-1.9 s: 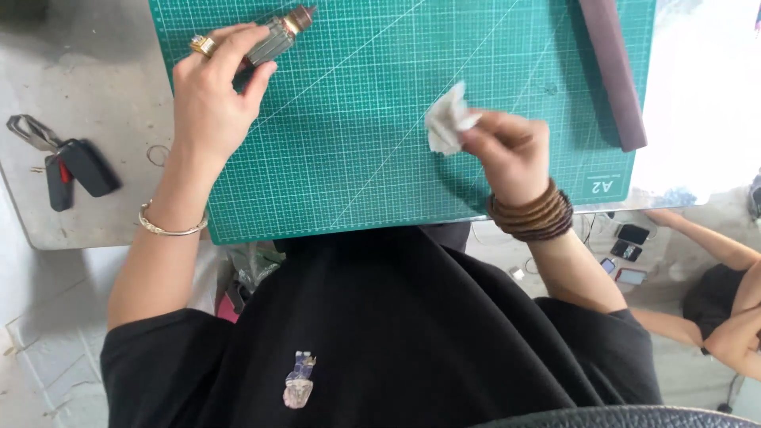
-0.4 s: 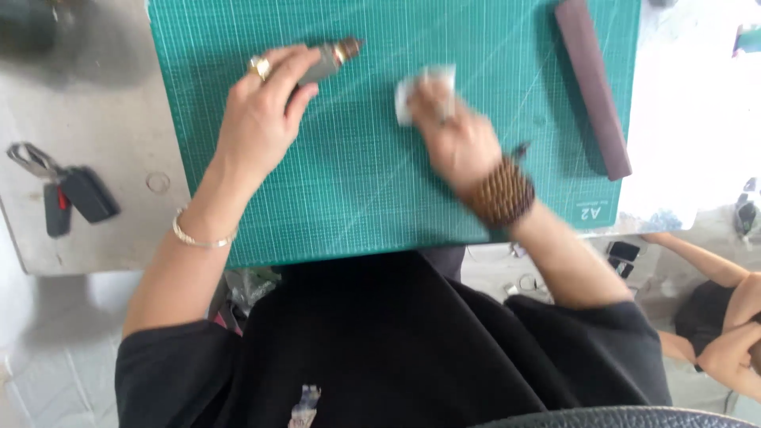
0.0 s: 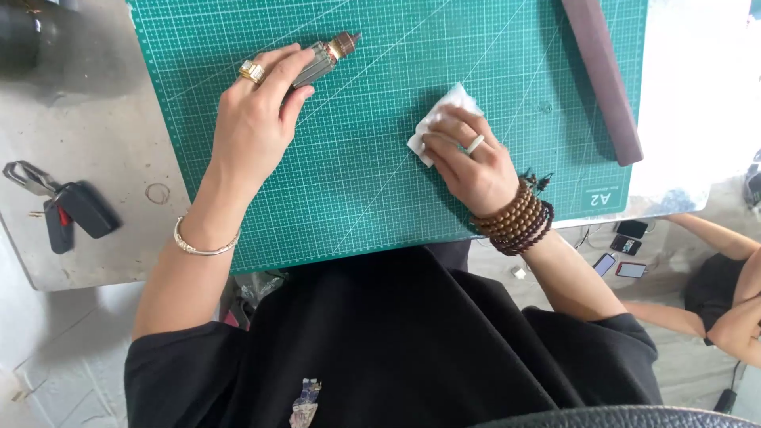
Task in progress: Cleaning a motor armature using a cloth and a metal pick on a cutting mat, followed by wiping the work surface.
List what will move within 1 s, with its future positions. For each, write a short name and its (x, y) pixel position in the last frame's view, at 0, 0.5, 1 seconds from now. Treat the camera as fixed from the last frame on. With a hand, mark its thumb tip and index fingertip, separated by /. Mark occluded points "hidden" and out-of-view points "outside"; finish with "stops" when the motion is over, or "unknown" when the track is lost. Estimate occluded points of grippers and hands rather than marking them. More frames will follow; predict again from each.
white cleaning cloth: (440, 121) (430, 132) (426, 28)
right hand: (425, 148)/(429, 140) (434, 156)/(423, 131) (382, 99)/(418, 11)

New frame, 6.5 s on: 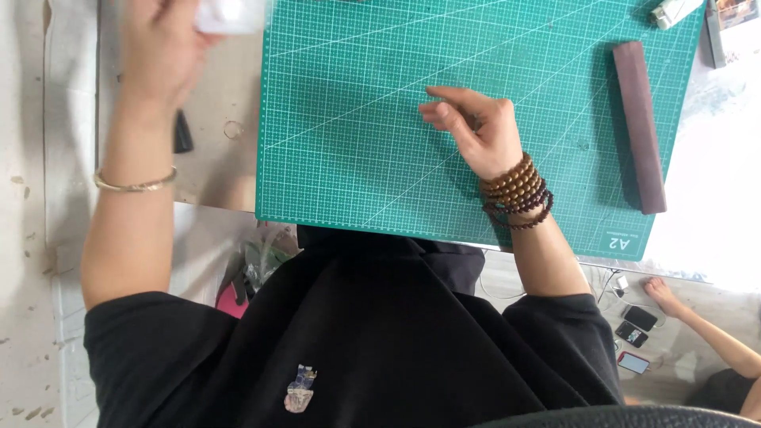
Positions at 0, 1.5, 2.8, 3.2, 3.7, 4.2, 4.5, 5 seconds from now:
white cleaning cloth: (231, 15) (503, 140) (499, 84) (488, 12) (543, 12) (485, 79) (472, 53) (451, 7)
left hand: outside (484, 149)/(489, 122) (410, 80)/(418, 60) (408, 78)/(416, 60) (397, 60)/(400, 40) (389, 58)/(392, 39) (384, 51)/(389, 36) (374, 45)/(381, 32)
right hand: (438, 108)/(428, 89) (506, 141)/(510, 131) (510, 107)/(498, 79) (494, 39)/(485, 5) (562, 49)/outside (500, 107)/(485, 72) (502, 21)/outside (492, 25)/(454, 3)

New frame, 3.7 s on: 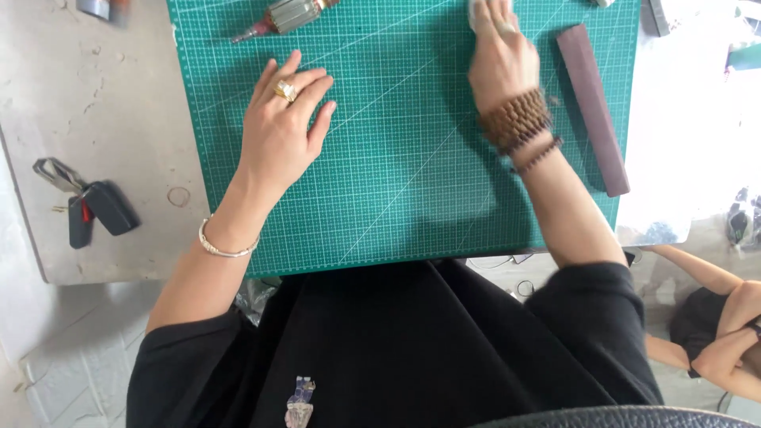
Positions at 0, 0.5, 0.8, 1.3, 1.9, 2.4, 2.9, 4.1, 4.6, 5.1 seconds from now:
white cleaning cloth: (477, 14) (428, 101) (410, 76) (379, 31) (513, 125) (395, 164) (453, 97) (430, 74) (400, 185) (371, 192)
left hand: (333, 101)/(331, 79) (324, 102)/(322, 79) (317, 95)/(319, 76) (305, 91)/(309, 74) (308, 87)/(308, 70) (302, 86)/(305, 69) (296, 86)/(299, 69) (326, 107)/(322, 86) unknown
right hand: (502, 49)/(477, 2) (449, 126)/(427, 95) (436, 34)/(405, 1) (425, 44)/(381, 27) (531, 148)/(517, 121) (406, 185)/(381, 169) (468, 126)/(457, 97) (437, 105)/(432, 73) (399, 228)/(391, 199) (367, 236)/(364, 209)

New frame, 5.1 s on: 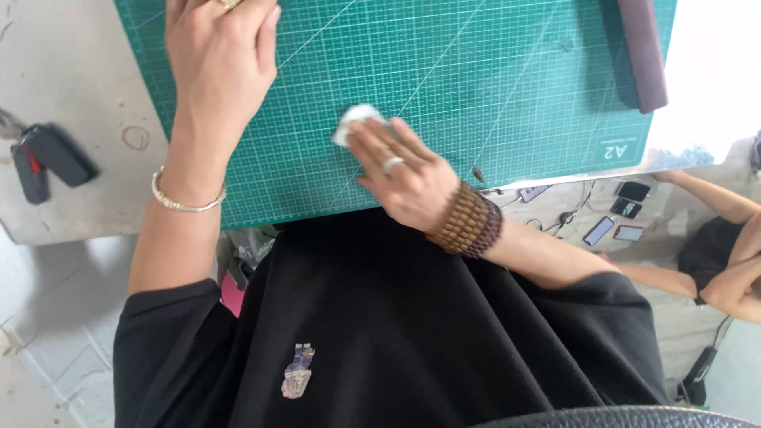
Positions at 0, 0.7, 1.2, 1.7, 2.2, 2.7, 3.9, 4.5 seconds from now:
white cleaning cloth: (356, 122) (508, 41) (539, 51) hidden hidden hidden (480, 162) (434, 171)
left hand: (267, 1)/(274, 12) (269, 2)/outside (270, 6)/outside (271, 7)/outside (269, 10)/outside outside (311, 58)/(324, 78) (415, 165)/(438, 154)
right hand: (355, 175)/(348, 143) (468, 95)/(497, 46) (500, 101)/(524, 53) unknown

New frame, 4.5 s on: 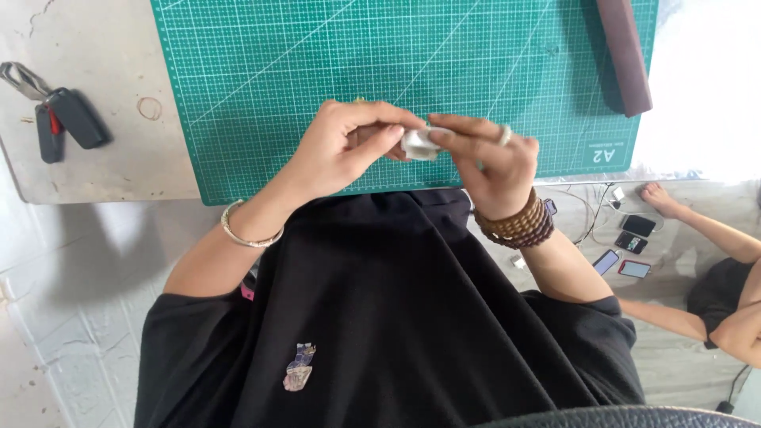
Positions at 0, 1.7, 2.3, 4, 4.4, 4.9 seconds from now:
white cleaning cloth: (420, 143) (310, 101) (353, 170) (433, 9) outside (398, 15)
left hand: (401, 131)/(422, 121) (230, 119)/(217, 87) (239, 119)/(215, 82) outside (368, 21)/outside (366, 28)/outside
right hand: (453, 136)/(432, 136) (334, 114)/(306, 80) (363, 195)/(348, 168) (431, 0)/(422, 0) outside (412, 20)/(397, 3)

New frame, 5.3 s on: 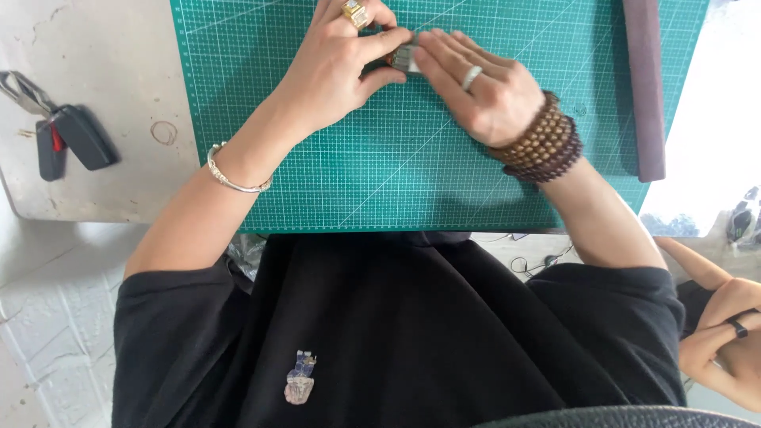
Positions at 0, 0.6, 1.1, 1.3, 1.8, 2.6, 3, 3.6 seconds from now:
metal motor armature: (403, 57) (395, 47) (415, 47) (407, 44) (416, 42) (430, 39) (400, 44) (428, 52)
white cleaning cloth: (414, 59) (403, 54) (438, 46) (417, 45) (394, 47) (494, 14) (405, 50) (449, 45)
left hand: (407, 77)/(406, 36) (405, 62)/(394, 36) (407, 63)/(399, 37) (407, 62)/(390, 38) (407, 55)/(387, 45) (399, 46)/(407, 22) (402, 54)/(390, 49) (401, 54)/(405, 31)
right hand: (429, 70)/(417, 54) (413, 63)/(403, 48) (445, 54)/(442, 39) (428, 57)/(418, 41) (395, 63)/(391, 41) (513, 34)/(504, 9) (419, 59)/(407, 42) (471, 49)/(454, 37)

